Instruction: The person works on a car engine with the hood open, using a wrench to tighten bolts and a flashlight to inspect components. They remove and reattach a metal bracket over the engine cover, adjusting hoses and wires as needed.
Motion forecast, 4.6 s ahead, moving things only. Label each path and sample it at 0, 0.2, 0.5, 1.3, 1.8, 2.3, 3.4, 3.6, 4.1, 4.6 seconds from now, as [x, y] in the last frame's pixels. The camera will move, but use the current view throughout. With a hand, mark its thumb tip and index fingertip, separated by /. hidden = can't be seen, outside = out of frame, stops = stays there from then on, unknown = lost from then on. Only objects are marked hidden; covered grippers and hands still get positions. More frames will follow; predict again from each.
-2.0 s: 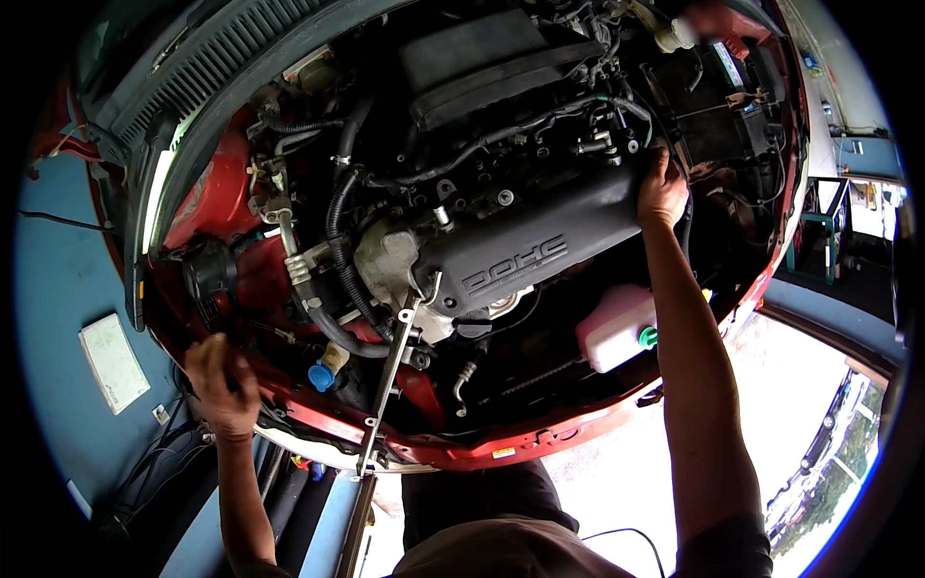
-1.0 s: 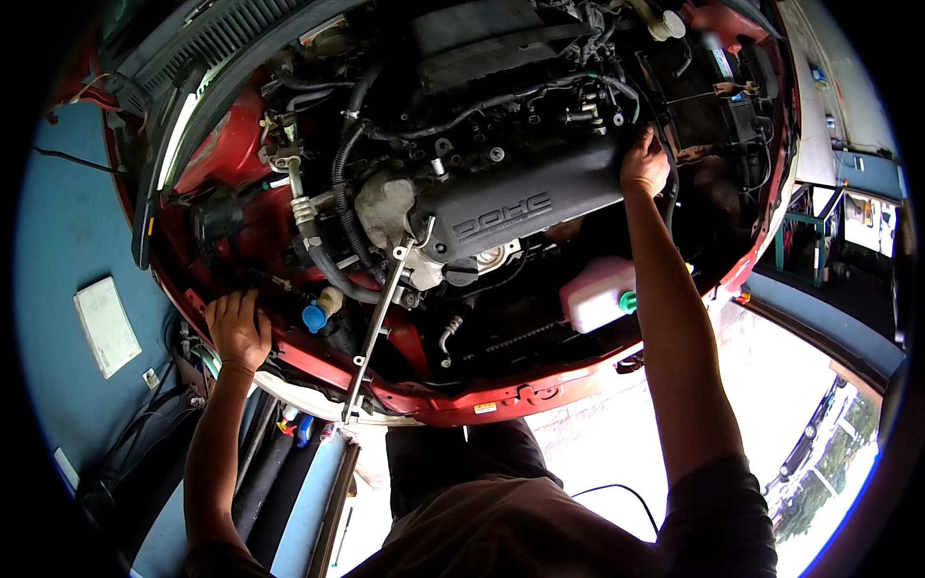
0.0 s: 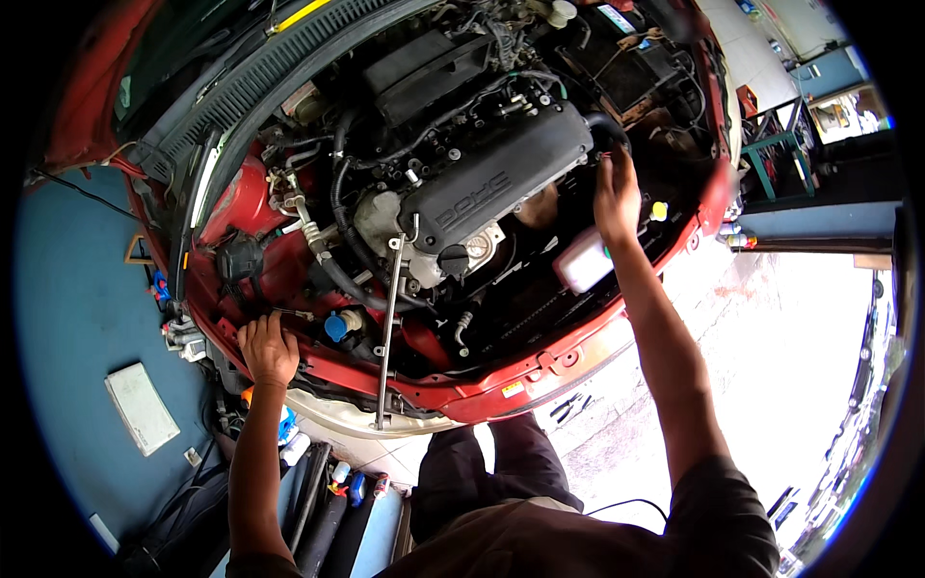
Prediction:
silver metal fuel rail: [389, 321] [389, 321] [389, 321] [393, 312] [416, 222] [448, 130] [453, 119] [449, 115] [447, 112] [476, 98]
left hand: [284, 330]/[277, 310] [284, 320]/[277, 302] [278, 314]/[270, 299] [396, 333]/[383, 331] [403, 267]/[388, 248] [438, 152]/[424, 132] [429, 148]/[428, 123] [427, 143]/[422, 119] [428, 138]/[423, 113] [452, 129]/[447, 104]
right hand: [610, 163]/[623, 149] [685, 360]/[678, 349] [605, 532]/[599, 535] [635, 485]/[630, 485] [707, 372]/[701, 373] [644, 183]/[638, 178] [619, 220]/[622, 225] [619, 221]/[621, 225] [585, 122]/[582, 116] [566, 123]/[572, 111]

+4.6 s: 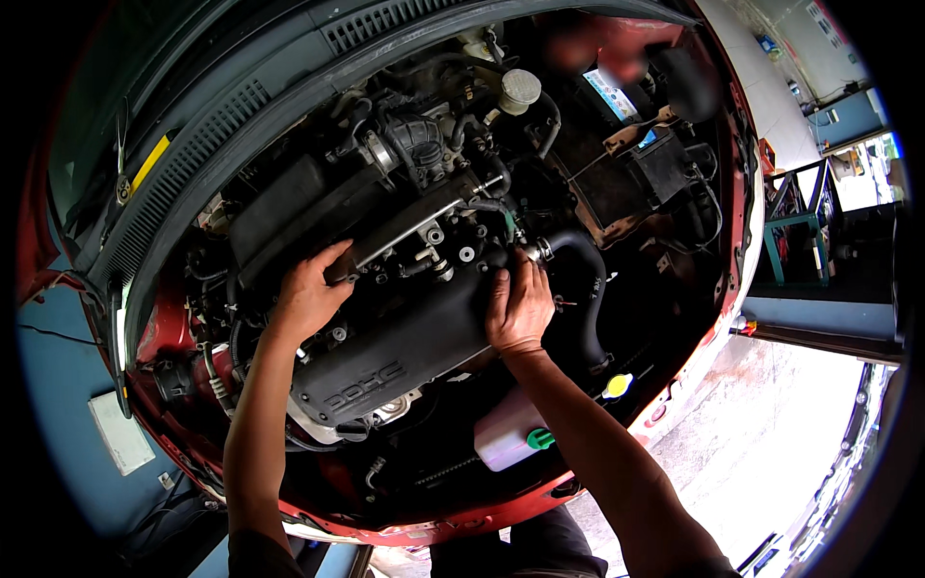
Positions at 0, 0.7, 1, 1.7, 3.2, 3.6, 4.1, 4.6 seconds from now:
silver metal fuel rail: [369, 250] [351, 267] [351, 272] [343, 270] [334, 268] [344, 270] stops
left hand: [348, 280]/[347, 241] [329, 300]/[327, 257] [337, 302]/[332, 261] [331, 308]/[317, 259] [328, 292]/[313, 259] [327, 299]/[317, 265] [328, 301]/[318, 260] [320, 299]/[316, 265]
right hand: [501, 270]/[518, 246] [518, 273]/[533, 246] [526, 270]/[539, 244] [519, 251]/[528, 232] [451, 254]/[449, 232] [458, 245]/[455, 225] [484, 193]/[479, 180] [448, 173]/[447, 160]

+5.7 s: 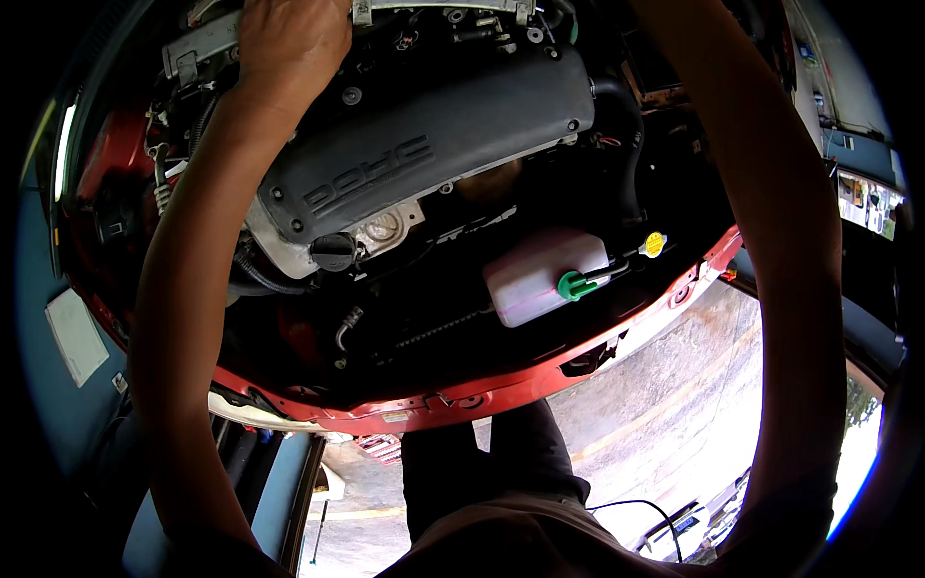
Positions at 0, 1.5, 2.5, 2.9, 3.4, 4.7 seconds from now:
silver metal fuel rail: [361, 4] [389, 28] [365, 34] [372, 46] stops
left hand: [320, 12]/outside [347, 56]/[364, 16] [332, 59]/[345, 17] [347, 75]/[349, 40] [350, 79]/[351, 48] [357, 77]/[352, 50]
right hand: outside outside [519, 17]/[524, 30] [523, 9]/[532, 28] [526, 7]/[532, 28] [514, 9]/[534, 2]

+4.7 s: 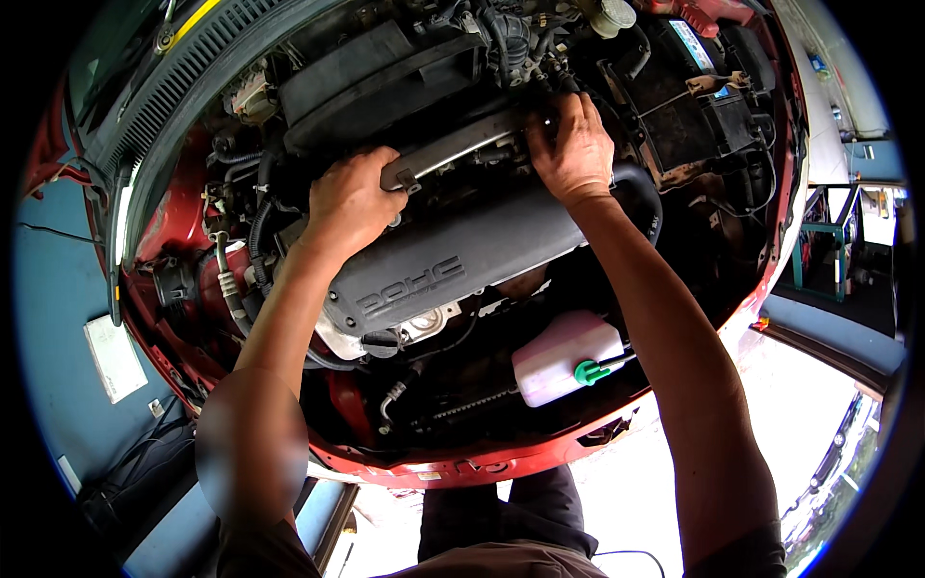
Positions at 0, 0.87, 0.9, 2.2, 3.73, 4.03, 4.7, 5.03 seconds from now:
silver metal fuel rail: [412, 165] [411, 155] [411, 157] hidden hidden hidden [418, 146] [418, 146]
black wiring harness with green tape: [470, 116] hidden hidden hidden hidden hidden [432, 85] [429, 90]
left hand: [400, 190]/[394, 161] [390, 183]/[387, 150] [390, 185]/[387, 151] [379, 164]/[382, 146] [393, 168]/[396, 152] [390, 165]/[395, 153] [392, 166]/[405, 136] [394, 168]/[406, 133]
right hand: [537, 117]/[554, 106] [506, 110]/[502, 88] [504, 104]/[497, 83] [479, 85]/[473, 59] [507, 90]/[519, 66] [496, 89]/[538, 59] [537, 82]/[562, 73] [540, 89]/[556, 85]

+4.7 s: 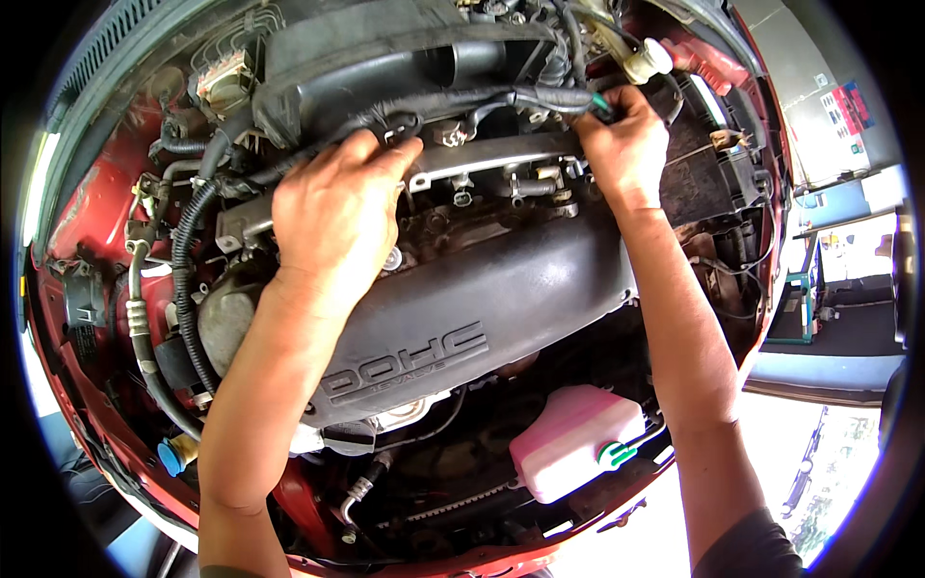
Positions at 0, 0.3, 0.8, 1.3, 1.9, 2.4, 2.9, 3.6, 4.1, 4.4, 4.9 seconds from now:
black wiring harness with green tape: [441, 101] [433, 108] [429, 106] [432, 104] [428, 107] [427, 108] [427, 112] [426, 119] [440, 130] [427, 125] [427, 125]
left hand: [384, 187]/[412, 145] [384, 191]/[413, 144] [376, 190]/[405, 141] [370, 188]/[401, 137] [370, 189]/[398, 139] [364, 192]/[396, 140] [371, 192]/[397, 144] [364, 199]/[392, 145] [369, 208]/[394, 153] [377, 207]/[395, 157] [381, 205]/[399, 154]
right hand: [569, 114]/[593, 110] [569, 123]/[583, 123] [560, 121]/[574, 105] [580, 134]/[580, 124] [591, 135]/[587, 132] [598, 150]/[591, 139] [603, 157]/[588, 131] [602, 188]/[594, 166] [605, 137]/[595, 173] [589, 132]/[581, 131] [554, 36]/[557, 31]

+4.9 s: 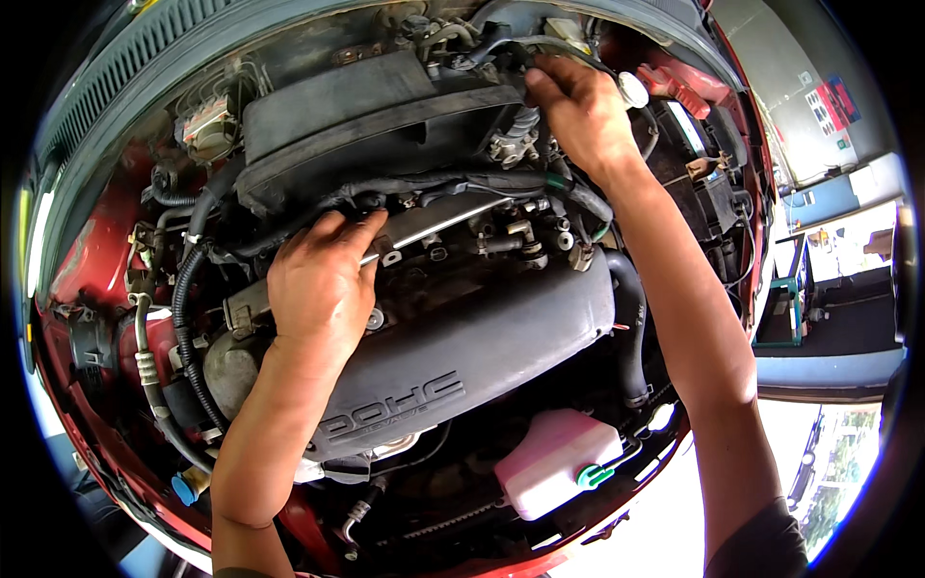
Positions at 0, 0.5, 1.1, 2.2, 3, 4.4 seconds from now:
silver metal fuel rail: [397, 231] [399, 231] [391, 225] [389, 232] hidden [345, 241]
left hand: [363, 258]/[377, 211] [364, 263]/[376, 214] [355, 251]/[362, 208] [373, 251]/[369, 214] [372, 285]/[348, 273] [259, 331]/[232, 272]
right hand: [526, 77]/[530, 69] [524, 110]/[533, 96] [560, 164]/[542, 177] [499, 220]/[483, 181] [427, 257]/[434, 194] [469, 183]/[464, 142]

